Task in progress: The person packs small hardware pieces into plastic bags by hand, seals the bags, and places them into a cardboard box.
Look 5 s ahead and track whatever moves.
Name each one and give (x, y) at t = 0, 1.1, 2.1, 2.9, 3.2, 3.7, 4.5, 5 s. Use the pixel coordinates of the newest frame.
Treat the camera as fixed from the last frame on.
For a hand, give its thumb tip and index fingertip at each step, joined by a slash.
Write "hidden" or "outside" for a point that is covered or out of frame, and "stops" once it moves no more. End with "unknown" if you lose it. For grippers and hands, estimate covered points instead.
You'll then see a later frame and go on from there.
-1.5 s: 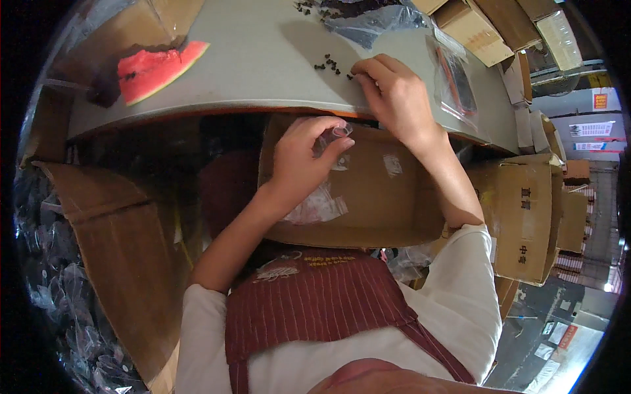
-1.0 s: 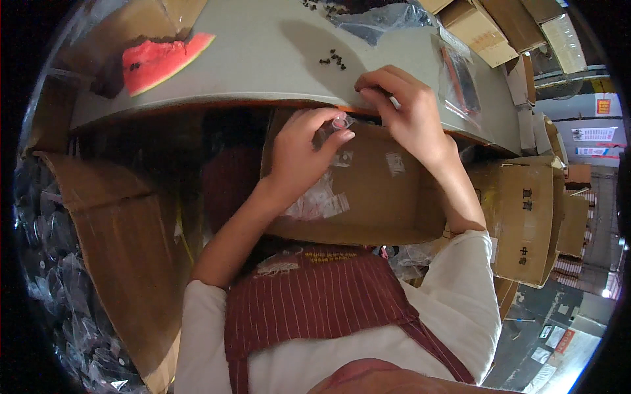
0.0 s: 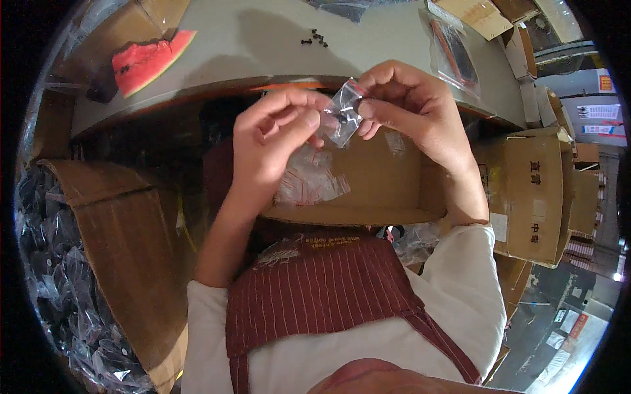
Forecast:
small clear zip bag: (342, 113) (324, 124) hidden hidden hidden hidden hidden hidden
small clear zip bag: hidden hidden hidden (385, 127) (384, 131) (375, 137) (361, 147) (365, 148)
small black screws: (343, 118) (324, 128) hidden hidden hidden hidden hidden hidden
left hand: (314, 112)/(322, 99) (311, 86)/(310, 93) (381, 186)/(375, 153) (368, 122)/(370, 118) (357, 130)/(362, 128) (337, 149)/(341, 136) (365, 131)/(364, 133) (350, 125)/(342, 119)
right hand: (366, 106)/(358, 90) (336, 97)/(342, 111) (380, 33)/(360, 22) (406, 138)/(390, 114) (406, 129)/(398, 124) (400, 133)/(400, 115) (381, 137)/(377, 134) (364, 163)/(373, 160)

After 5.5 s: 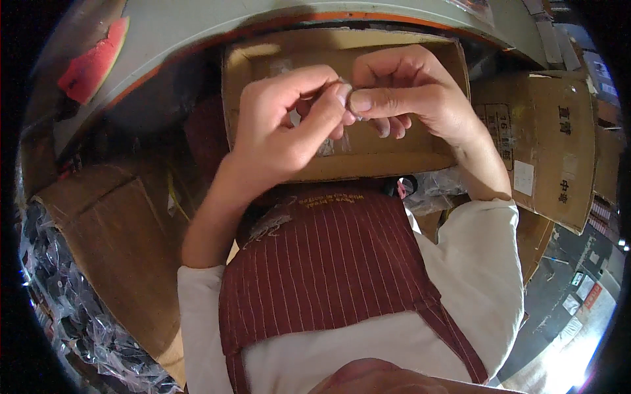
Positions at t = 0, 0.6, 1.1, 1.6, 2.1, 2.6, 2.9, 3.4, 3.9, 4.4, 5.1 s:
small clear zip bag: (349, 104) (329, 70) (294, 61) (299, 51) (290, 39) (288, 50) (279, 52) (275, 50) (309, 56) (306, 75) hidden
small black screws: hidden outside outside outside (294, 17) (280, 48) (271, 51) (274, 52) (305, 65) (297, 84) hidden
small black screws: hidden hidden hidden outside outside outside outside (282, 27) (306, 65) (299, 84) hidden
left hand: (346, 91)/(345, 108) (336, 82)/(321, 53) (312, 63)/(295, 45) (320, 50)/(301, 36) (318, 42)/(299, 17) (310, 47)/(294, 27) (303, 50)/(286, 33) (302, 48)/(280, 21) (292, 51)/(292, 45) (296, 40)/(294, 44) (342, 126)/(337, 112)
right hand: (351, 103)/(365, 115) (345, 65)/(341, 32) outside outside (319, 10)/(307, 7) outside outside (313, 29)/(294, 12) (332, 39)/(327, 20) (304, 40)/(301, 48) unknown

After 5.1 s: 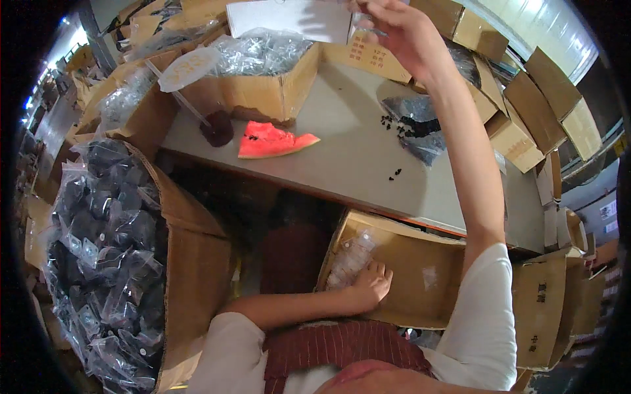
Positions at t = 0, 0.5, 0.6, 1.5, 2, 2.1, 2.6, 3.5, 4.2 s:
small clear zip bag: hidden (393, 253) (384, 257) (390, 291) (398, 278) (398, 283) (403, 258) (373, 242) (381, 234)
small black screws: (396, 173) (396, 173) (396, 173) (396, 173) (396, 173) (396, 173) (396, 173) (396, 173) (406, 204)
left hand: (378, 288)/(379, 276) (381, 260)/(385, 260) (381, 250)/(383, 255) (398, 277)/(398, 272) (403, 279)/(391, 278) (399, 279)/(392, 280) (403, 271)/(406, 247) (386, 247)/(374, 231) (396, 240)/(386, 222)
right hand: (374, 5)/(367, 14) (395, 210)/(386, 203) (397, 242)/(393, 229) (404, 292)/(410, 289) (398, 290)/(408, 286) (402, 288)/(417, 289) (411, 260)/(416, 240) (399, 138)/(398, 129) (413, 209)/(407, 192)

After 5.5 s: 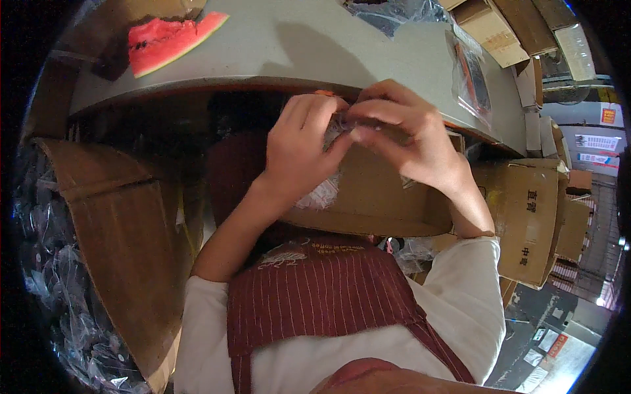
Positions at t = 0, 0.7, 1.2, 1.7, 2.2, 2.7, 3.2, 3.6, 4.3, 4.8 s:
small clear zip bag: (338, 128) (359, 144) (354, 142) (367, 65) hidden hidden hidden hidden hidden hidden
small clear zip bag: hidden hidden hidden hidden hidden (353, 160) (361, 162) (369, 160) (359, 177) (355, 178)
small black screws: (346, 118) (353, 159) (343, 152) hidden hidden hidden hidden hidden hidden hidden
left hand: (356, 131)/(341, 107) (355, 116)/(350, 121) (357, 104)/(354, 117) (344, 114)/(341, 125) (328, 191)/(329, 182) (354, 152)/(350, 134) (356, 167)/(356, 138) (345, 147)/(343, 127) (362, 172)/(352, 180) (356, 181)/(352, 185)
right hand: (367, 124)/(358, 114) (380, 136)/(374, 115) (370, 110)/(358, 122) (355, 23)/(363, 53) unknown

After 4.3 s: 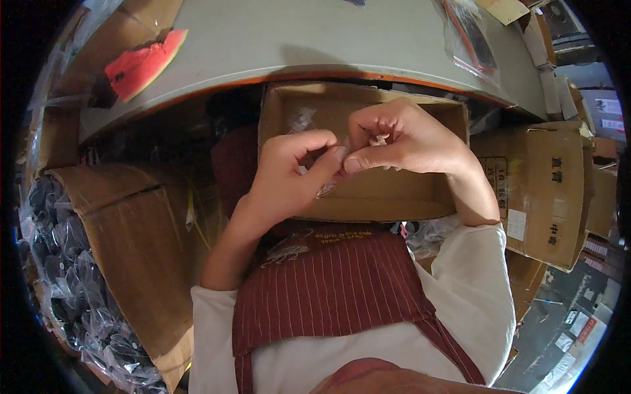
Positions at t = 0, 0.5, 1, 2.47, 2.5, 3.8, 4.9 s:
small clear zip bag: (344, 158) (341, 159) (344, 155) (331, 121) (330, 121) (341, 92) (256, 131)
small black screws: hidden hidden hidden outside outside (339, 44) hidden
left hand: (346, 152)/(339, 162) (343, 162)/(342, 167) (346, 162)/(337, 166) (349, 126)/(330, 113) (349, 126)/(329, 113) (364, 98)/(349, 86) (273, 132)/(260, 117)
right hand: (351, 167)/(370, 159) (346, 182)/(369, 167) (353, 146)/(370, 143) (313, 18)/(307, 3) (316, 23)/(309, 8) (357, 46)/(345, 36) (304, 143)/(299, 133)

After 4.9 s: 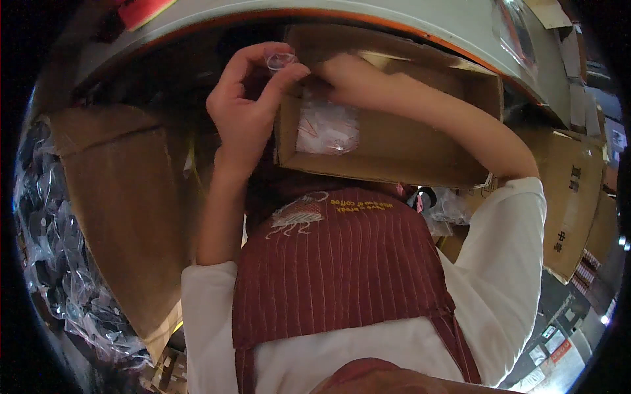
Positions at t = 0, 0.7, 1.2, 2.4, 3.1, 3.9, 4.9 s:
small clear zip bag: (280, 65) (267, 73) (241, 76) (334, 78) (385, 73) (380, 37) hidden
small black screws: hidden hidden hidden (341, 73) (380, 89) hidden hidden
left hand: (299, 69)/(287, 51) (286, 76)/(270, 59) (163, 72)/(263, 38) (368, 81)/(355, 42) (383, 27)/(383, 32) (370, 57)/(364, 59) (345, 99)/(365, 65)
right hand: (325, 93)/(320, 83) (304, 103)/(304, 89) (291, 103)/(292, 88) (366, 75)/(358, 67) (419, 68)/(410, 41) (415, 22)/(416, 32) (383, 81)/(380, 36)

